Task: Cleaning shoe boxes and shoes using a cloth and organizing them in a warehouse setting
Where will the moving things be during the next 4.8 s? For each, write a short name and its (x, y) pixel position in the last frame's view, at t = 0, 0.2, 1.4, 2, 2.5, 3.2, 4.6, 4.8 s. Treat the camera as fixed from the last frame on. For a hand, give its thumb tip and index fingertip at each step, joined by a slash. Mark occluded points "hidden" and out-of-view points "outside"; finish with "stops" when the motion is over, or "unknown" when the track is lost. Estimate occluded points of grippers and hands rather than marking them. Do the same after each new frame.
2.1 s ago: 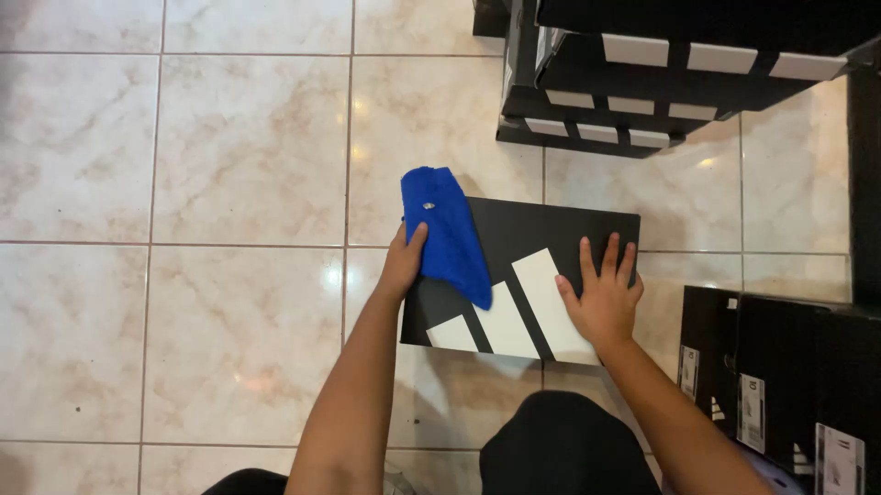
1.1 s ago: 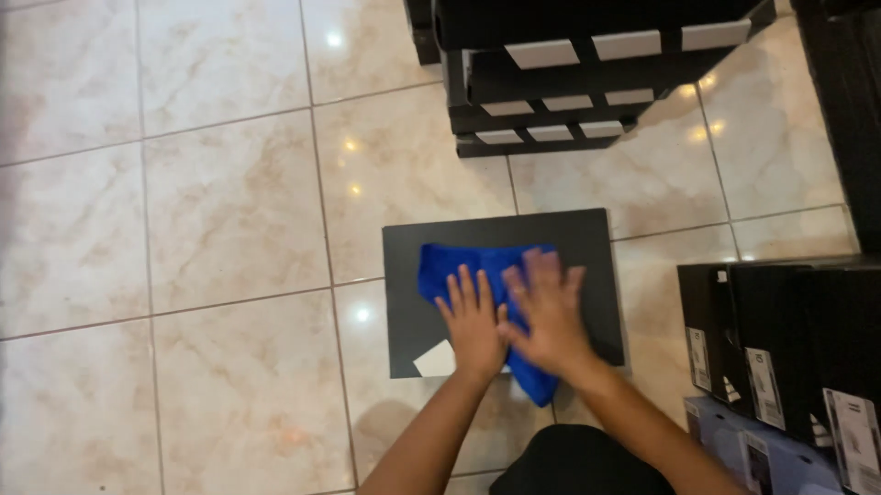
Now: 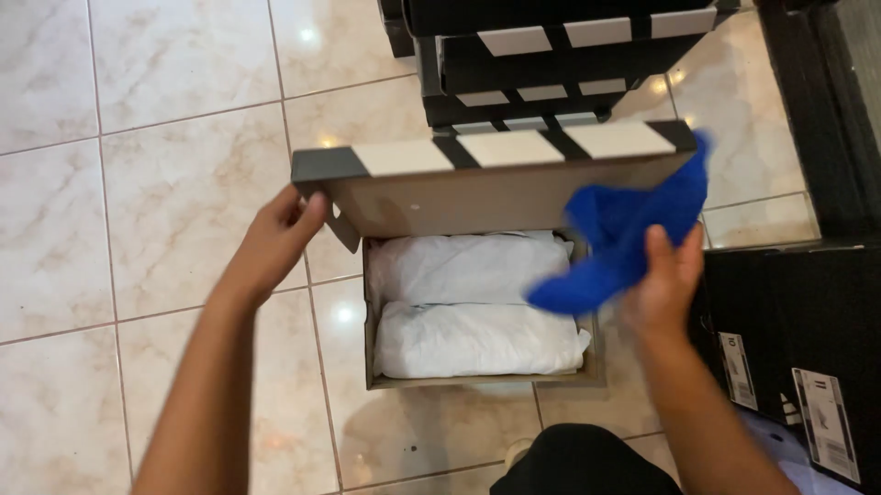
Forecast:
blue cloth: (630, 231) (582, 177) (525, 118) (522, 349) (680, 349) (617, 369) outside outside
black shoe box with white stripes: (482, 282) (462, 281) (433, 239) (465, 228) (507, 323) (552, 406) hidden hidden
left hand: (326, 198)/(325, 215) (322, 161)/(323, 161) (297, 143)/(328, 142) (305, 191)/(327, 169) (421, 331)/(371, 318) (404, 397)/(388, 379) outside outside
right hand: (644, 232)/(669, 207) (532, 212)/(563, 186) (511, 129)/(536, 92) (543, 326)/(526, 306) (729, 350)/(711, 339) (626, 376)/(613, 360) outside outside

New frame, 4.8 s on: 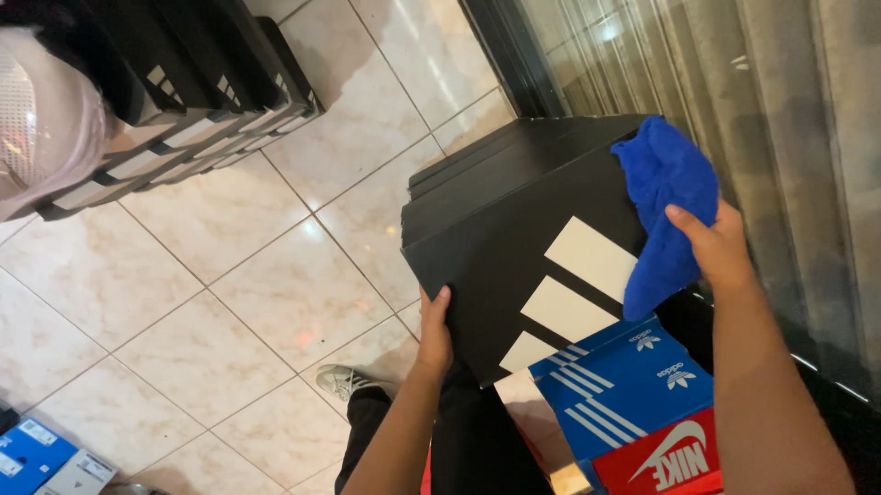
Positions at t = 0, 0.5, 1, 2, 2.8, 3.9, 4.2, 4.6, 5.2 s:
blue cloth: (669, 209) (686, 219) (465, 314) outside hidden hidden hidden hidden hidden
left hand: (445, 293)/(438, 263) (453, 310)/(426, 278) (280, 464)/(288, 428) outside unknown
right hand: (676, 214)/(678, 202) (673, 245)/(688, 234) (474, 326)/(478, 278) outside unknown

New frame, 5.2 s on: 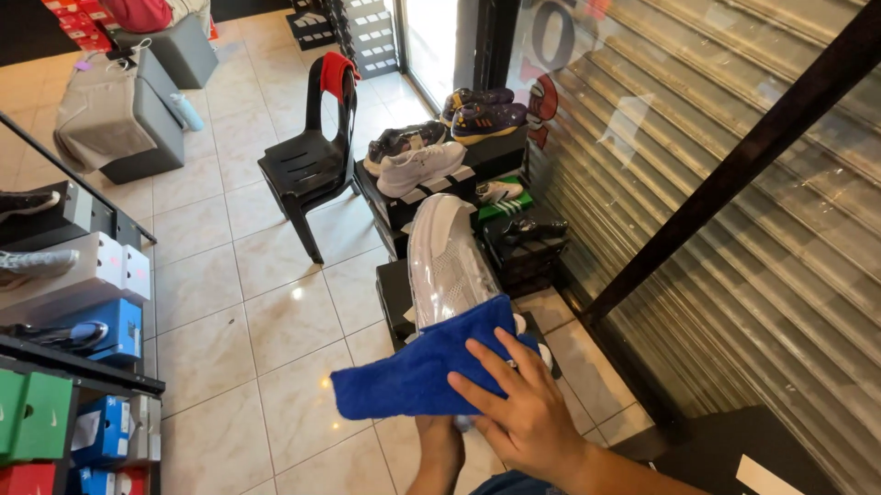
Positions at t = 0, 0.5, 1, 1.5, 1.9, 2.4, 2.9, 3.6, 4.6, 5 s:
blue cloth: (427, 368) (496, 413) (604, 264) (442, 349) (429, 356) (489, 298) (436, 360) (568, 393) (426, 385) (527, 253)
white sneaker in plastic wrap: (457, 289) (457, 296) (512, 333) (485, 307) (467, 292) (494, 341) (488, 336) (521, 344) (485, 321) (481, 368)
left hand: (464, 374)/(453, 339) (433, 368)/(462, 345) (455, 396)/(473, 358) (456, 396)/(450, 375) (449, 386)/(452, 363) (439, 385)/(467, 365) (446, 409)/(446, 387) (517, 464)/(485, 372) (405, 408)/(436, 383) (416, 411)/(431, 376)
right hand: (474, 413)/(450, 377) (517, 430)/(518, 392) (563, 283)/(539, 276) (471, 377)/(455, 341) (449, 400)/(433, 357) (514, 323)/(506, 278) (472, 399)/(442, 353) (586, 338)/(538, 303) (434, 454)/(420, 403) (541, 306)/(554, 222)

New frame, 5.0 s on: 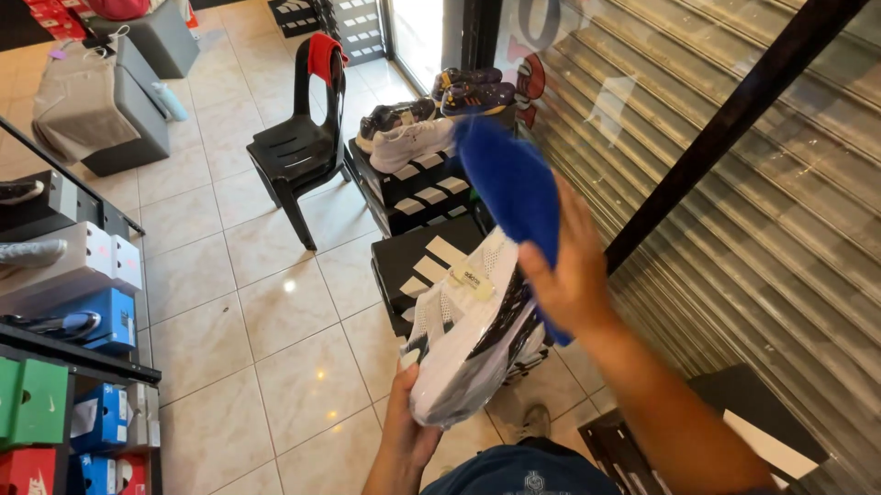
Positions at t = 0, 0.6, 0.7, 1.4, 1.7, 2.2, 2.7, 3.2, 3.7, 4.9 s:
blue cloth: (516, 199) (543, 259) (612, 221) (712, 401) (758, 463) (768, 471) (769, 469) (781, 466) (601, 337) (710, 237)
white sneaker in plastic wrap: (475, 327) (486, 335) (504, 333) (665, 374) (735, 420) (744, 446) (759, 437) (747, 412) (734, 406) (734, 406)
white sneaker in plastic wrap: hidden hidden hidden (495, 346) (495, 346) (495, 346) (495, 346) (495, 346) (495, 346) (617, 310)
left hand: (414, 371)/(428, 342) (421, 377)/(441, 352) (442, 401)/(419, 344) (621, 427)/(618, 370) (682, 459)/(683, 396) (693, 494)/(712, 460) (713, 486)/(738, 469) (674, 461)/(694, 427) (483, 347)/(472, 335) (570, 327)/(566, 322)
right hand: (529, 245)/(541, 173) (566, 280)/(576, 234) (624, 253)/(598, 233) (729, 388)/(707, 381) (769, 447)/(751, 442) (765, 450)/(771, 459) (752, 460)/(758, 465) (768, 456)/(783, 473) (594, 348)/(601, 341) (704, 269)/(694, 251)

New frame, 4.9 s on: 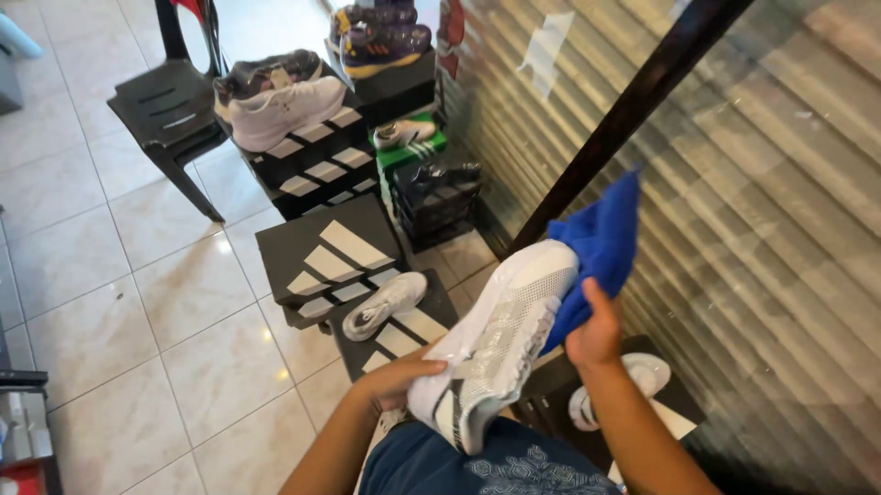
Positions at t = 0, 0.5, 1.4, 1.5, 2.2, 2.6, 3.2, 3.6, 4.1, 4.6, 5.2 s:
blue cloth: (600, 250) (572, 289) (455, 282) (351, 342) (312, 361) (239, 494) (383, 415) (362, 383) (426, 331) (404, 365) (524, 364)
white sneaker in plastic wrap: (496, 344) (558, 410) (434, 433) (396, 441) (323, 421) (198, 360) (277, 390) (379, 470) (402, 481) (389, 482) (441, 411)
left hand: (445, 367)/(457, 341) (546, 461)/(509, 379) outside/(392, 420) outside/(359, 422) outside/(306, 426) (278, 474)/(282, 417) (278, 483)/(303, 416) outside/(347, 437) outside/(369, 468) outside/(355, 463) outside/(398, 469)
right hand: (591, 289)/(585, 264) (602, 333)/(606, 270) (457, 326)/(446, 265) (367, 401)/(392, 287) (348, 406)/(342, 330) outside/(258, 473) (412, 441)/(375, 410) (359, 430)/(395, 318) (453, 361)/(424, 322) (405, 399)/(431, 313) (429, 432)/(429, 379)

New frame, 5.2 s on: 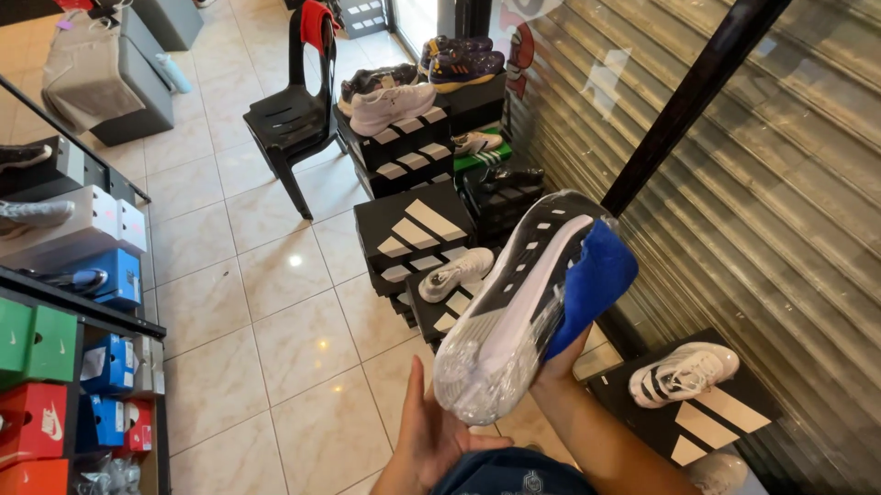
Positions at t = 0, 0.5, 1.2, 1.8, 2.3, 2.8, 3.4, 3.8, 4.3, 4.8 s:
blue cloth: (595, 282) (585, 294) (478, 316) (477, 306) (516, 260) (600, 386) (714, 467) (765, 450) (723, 432) (725, 430)
white sneaker in plastic wrap: (520, 309) (491, 314) (461, 303) (459, 279) (457, 285) (523, 377) (643, 441) (693, 430) (707, 405) (712, 400)
left hand: (413, 360)/(481, 355) (441, 386)/(376, 326) (405, 368)/(422, 346) (399, 335)/(436, 323) (407, 338)/(407, 312) (473, 433)/(466, 373) (614, 465)/(616, 413) (664, 456)/(663, 406) (674, 449)/(678, 403) (675, 436)/(657, 409)
right hand: (507, 333)/(507, 299) (502, 348)/(523, 300) (469, 325)/(498, 259) (459, 312)/(478, 264) (470, 292)/(510, 245) (610, 364)/(608, 357) (707, 441)/(708, 446) (758, 426)/(764, 434) (720, 418)/(729, 424) (722, 420)/(734, 426)

